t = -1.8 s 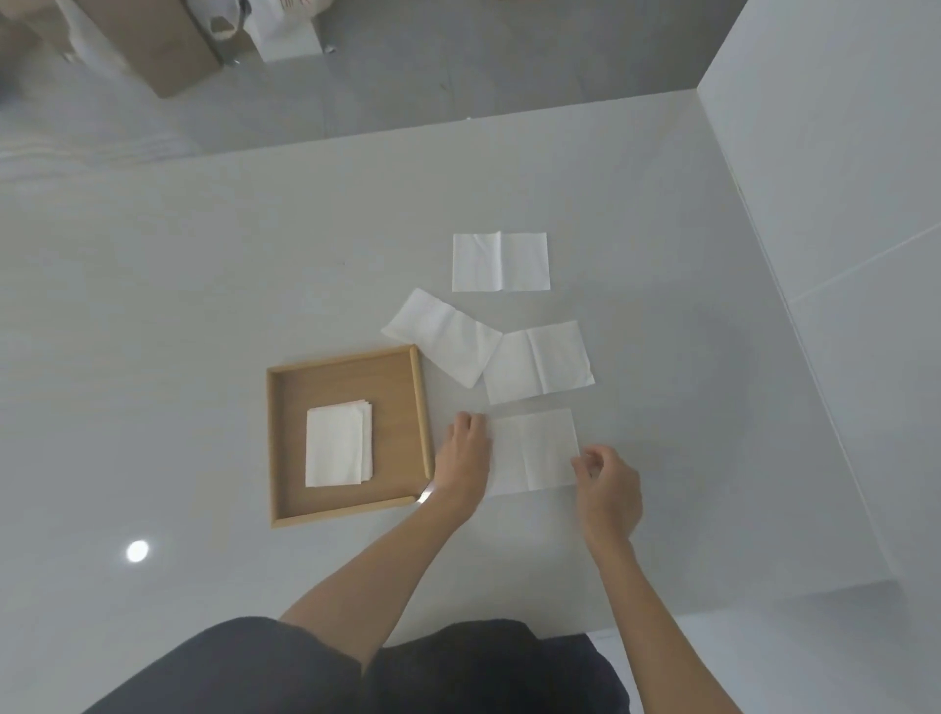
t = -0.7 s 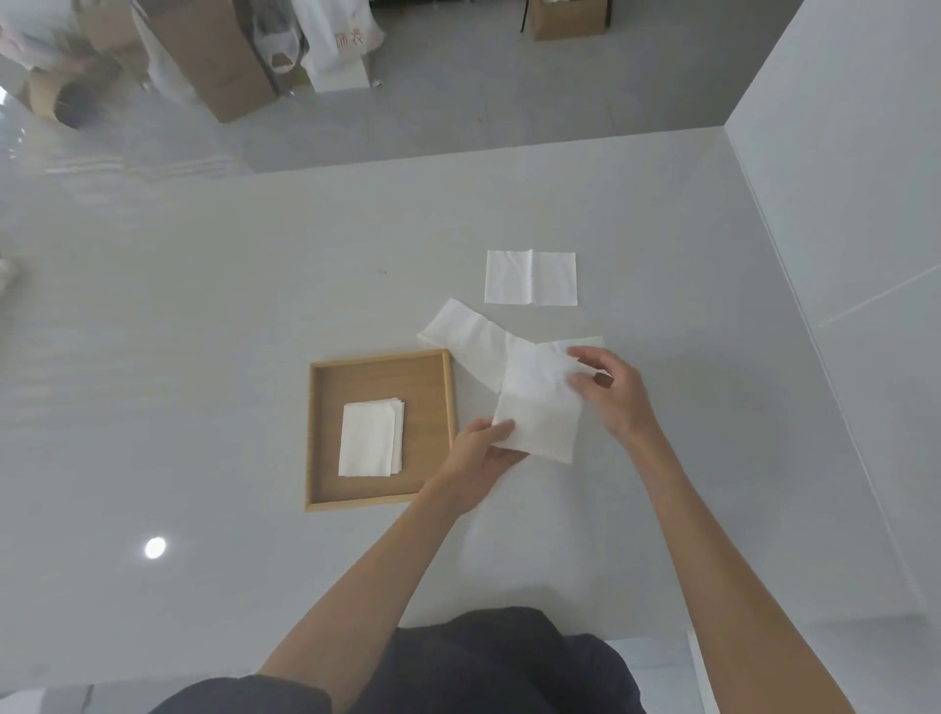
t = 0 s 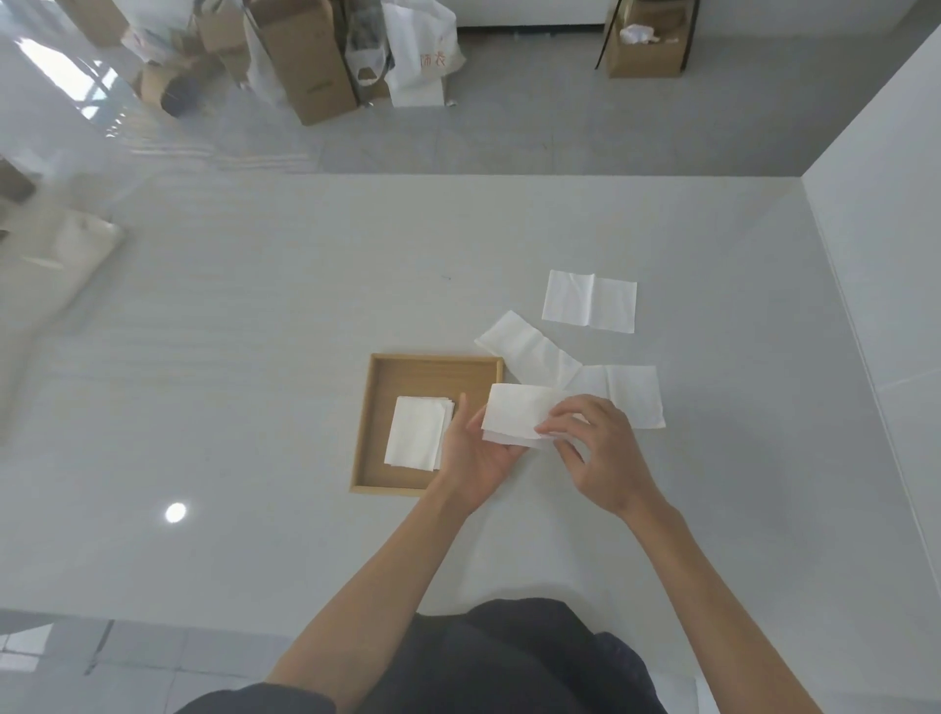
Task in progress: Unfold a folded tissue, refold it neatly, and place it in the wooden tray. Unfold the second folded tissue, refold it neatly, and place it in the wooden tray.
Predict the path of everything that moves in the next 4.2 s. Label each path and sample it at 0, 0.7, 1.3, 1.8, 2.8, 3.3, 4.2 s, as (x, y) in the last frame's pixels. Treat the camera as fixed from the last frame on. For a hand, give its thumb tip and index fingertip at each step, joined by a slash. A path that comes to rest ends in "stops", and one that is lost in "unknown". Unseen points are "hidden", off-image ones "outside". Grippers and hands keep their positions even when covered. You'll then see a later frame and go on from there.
white paper tissue: (525, 414) (491, 431) (419, 420) (416, 428) (418, 430) stops
left hand: (470, 398)/(520, 404) (463, 435)/(482, 414) (403, 410)/(403, 418) (392, 419)/(391, 418) (390, 423)/(389, 427) (407, 452)/(405, 409) (496, 321)/(486, 324)
right hand: (558, 438)/(543, 429) (525, 412)/(524, 400) (439, 406)/(437, 415) (433, 430)/(445, 422) (435, 430)/(450, 418) (421, 454)/(440, 410) (578, 345)/(577, 348)

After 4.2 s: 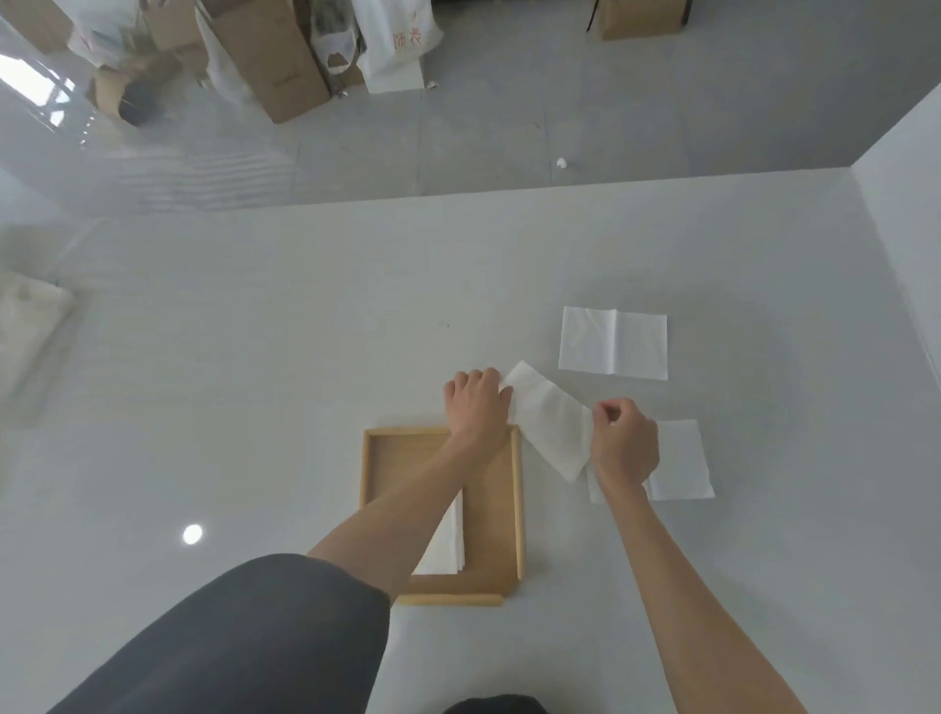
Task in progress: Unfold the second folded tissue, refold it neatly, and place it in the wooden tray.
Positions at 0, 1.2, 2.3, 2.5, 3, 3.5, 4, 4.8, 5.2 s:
white paper tissue: (548, 418) (538, 391) (466, 412) (456, 422) (450, 414) (467, 416) (465, 414) (413, 464) (419, 443)
left hand: (505, 384)/(493, 383) (503, 372)/(496, 373) (412, 413)/(412, 406) (397, 416)/(391, 417) (418, 410)/(416, 406) (408, 435)/(401, 412) (428, 439)/(433, 435) (366, 434)/(374, 432) (349, 429)/(363, 446)
right hand: (606, 408)/(603, 410) (574, 394)/(588, 379) (488, 408)/(477, 387) (499, 418)/(484, 396) (450, 399)/(444, 390) (476, 397)/(468, 412) (480, 387)/(470, 397) (434, 422)/(439, 424) (453, 420)/(453, 419)

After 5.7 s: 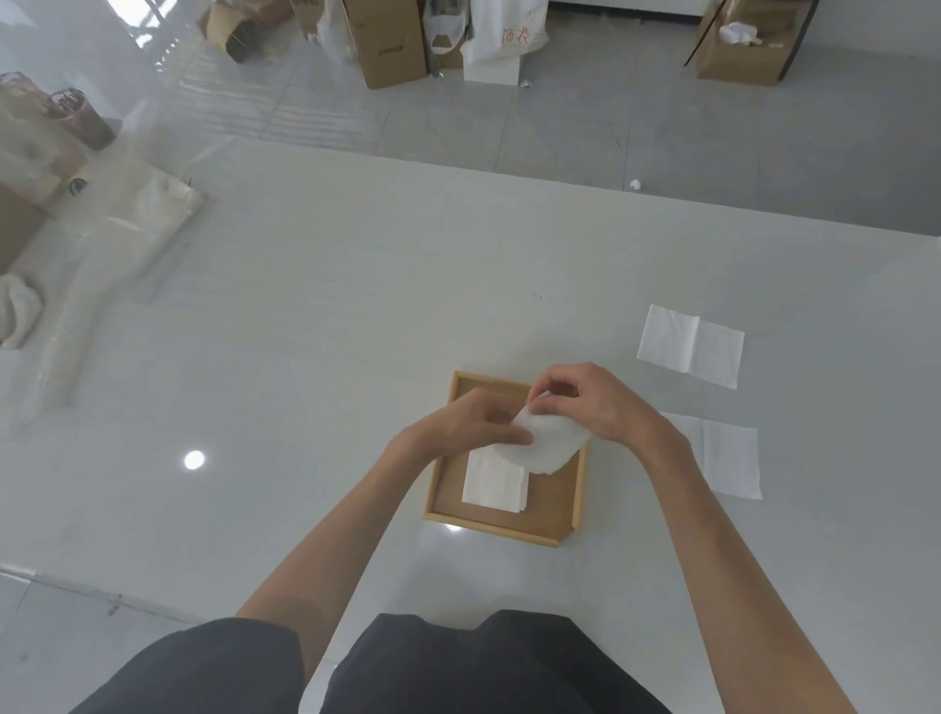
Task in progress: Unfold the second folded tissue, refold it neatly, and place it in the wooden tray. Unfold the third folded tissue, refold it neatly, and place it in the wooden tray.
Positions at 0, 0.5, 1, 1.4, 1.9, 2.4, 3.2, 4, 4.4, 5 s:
white paper tissue: (541, 439) (502, 445) (500, 471) stops
white paper tissue: (713, 455) (713, 455) (713, 455) (713, 455) (713, 455) (713, 455) (707, 453) (706, 437) (671, 455) (609, 415)
left hand: (533, 431)/(537, 429) (482, 440)/(489, 449) (475, 461)/(474, 464) (472, 458)/(466, 465) (489, 478)/(486, 433) (490, 485)/(476, 434) (678, 419)/(666, 399) (666, 419)/(657, 419) (579, 421)/(640, 453) (597, 402)/(605, 402)
right hand: (530, 404)/(529, 406) (525, 446)/(519, 451) (520, 480)/(523, 478) (513, 470)/(523, 460) (505, 486)/(526, 447) (501, 486)/(528, 446) (772, 472)/(769, 469) (756, 447)/(764, 445) (713, 411)/(706, 373) (646, 420)/(620, 405)

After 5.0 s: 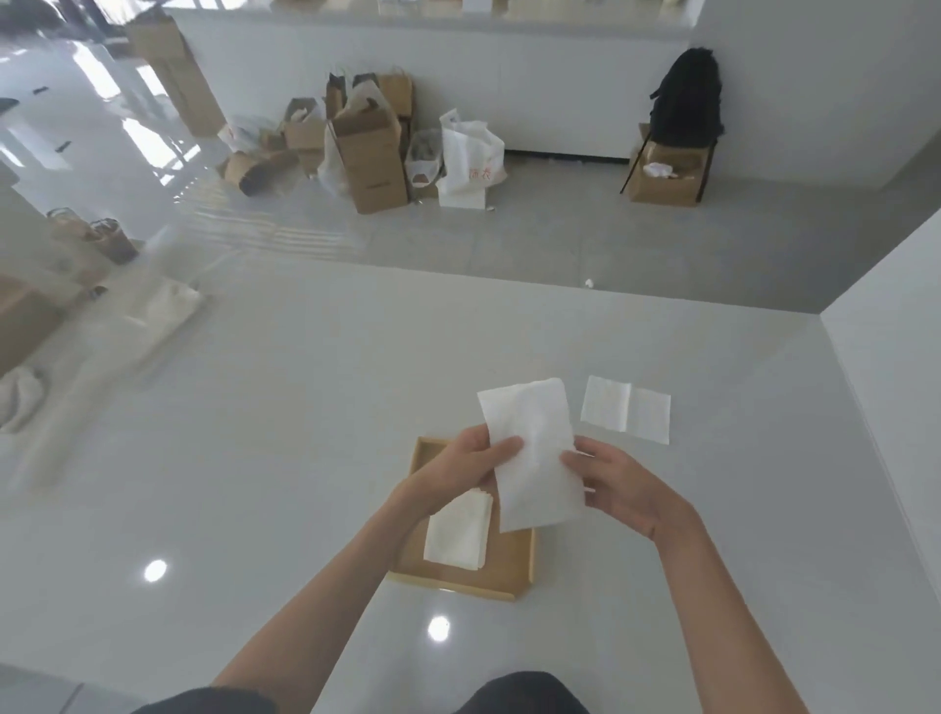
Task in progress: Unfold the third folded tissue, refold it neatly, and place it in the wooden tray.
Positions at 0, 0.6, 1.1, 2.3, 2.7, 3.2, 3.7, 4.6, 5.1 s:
white paper tissue: (532, 452) (510, 459) (510, 441) (493, 435) (476, 443) (489, 488) (469, 474) (458, 525) (460, 526)
left hand: (518, 438)/(529, 441) (480, 444)/(495, 433) (460, 435)/(486, 430) (458, 408)/(474, 407) (444, 411)/(449, 401) (477, 469)/(493, 477) (446, 462)/(463, 468) (434, 512)/(431, 517) (429, 510)/(428, 520)
right hand: (562, 454)/(546, 447) (547, 454)/(530, 440) (562, 452)/(530, 432) (544, 421)/(522, 414) (512, 434)/(521, 407) (504, 431)/(489, 422) (495, 465)/(486, 464) (473, 522)/(483, 516) (490, 513)/(495, 511)

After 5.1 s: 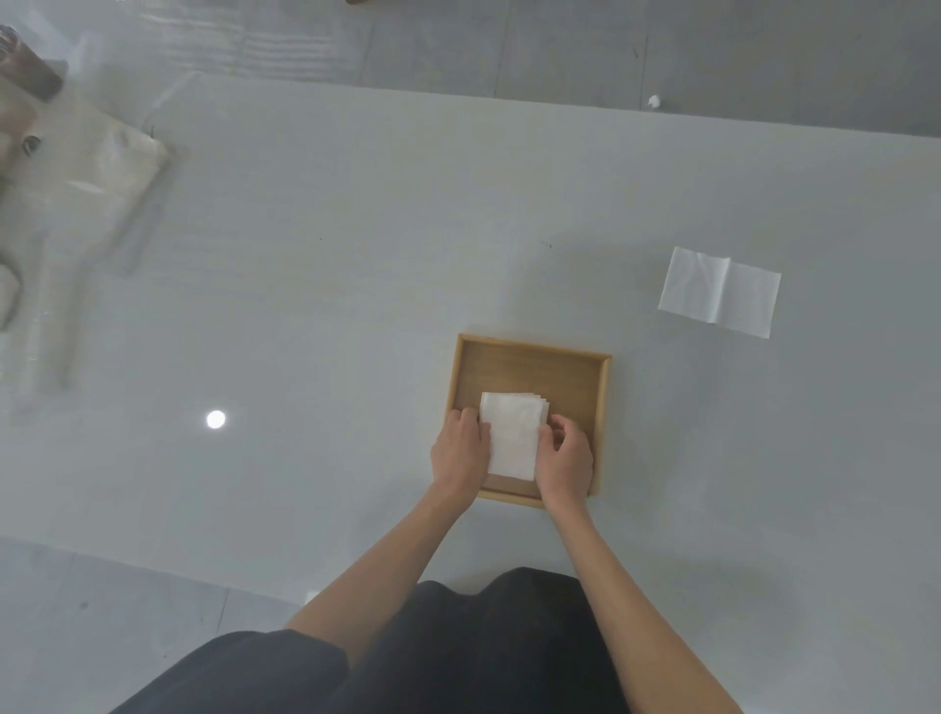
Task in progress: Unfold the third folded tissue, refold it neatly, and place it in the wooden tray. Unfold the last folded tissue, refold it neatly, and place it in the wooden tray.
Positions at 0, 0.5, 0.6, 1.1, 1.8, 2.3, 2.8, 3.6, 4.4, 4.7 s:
white paper tissue: (720, 291) (720, 291) (720, 291) (720, 291) (724, 291) (724, 312) (657, 361) (598, 503) (539, 438) (530, 431)
left hand: (477, 421)/(475, 429) (487, 409)/(485, 415) (487, 410)/(487, 415) (575, 331)/(567, 350) (733, 286)/(710, 291) (709, 306)/(702, 306) (654, 346)/(637, 347) (570, 469)/(578, 456) (526, 418)/(534, 422) (511, 419)/(508, 425)
right hand: (548, 424)/(551, 419) (555, 415)/(552, 409) (554, 416)/(543, 411) (706, 368)/(700, 371) (759, 298)/(752, 303) (757, 293)/(752, 288) (676, 342)/(675, 336) (614, 467)/(614, 472) (562, 432)/(555, 428) (559, 432)/(554, 430)

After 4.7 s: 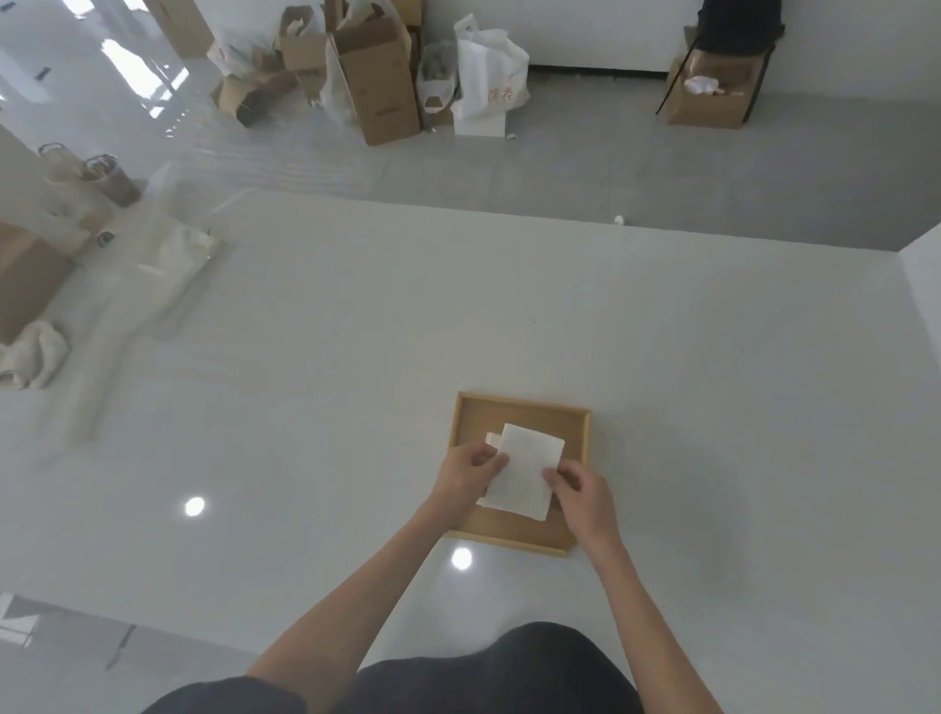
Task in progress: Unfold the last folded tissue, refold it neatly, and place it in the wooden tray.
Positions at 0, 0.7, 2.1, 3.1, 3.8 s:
left hand: (504, 458)/(502, 464) (489, 470)/(495, 458) (499, 471)/(486, 437) (483, 453)/(494, 442) (432, 491)/(435, 508)
right hand: (547, 471)/(543, 471) (533, 472)/(521, 468) (518, 481)/(538, 448) (556, 461)/(573, 440) (619, 516)/(608, 509)

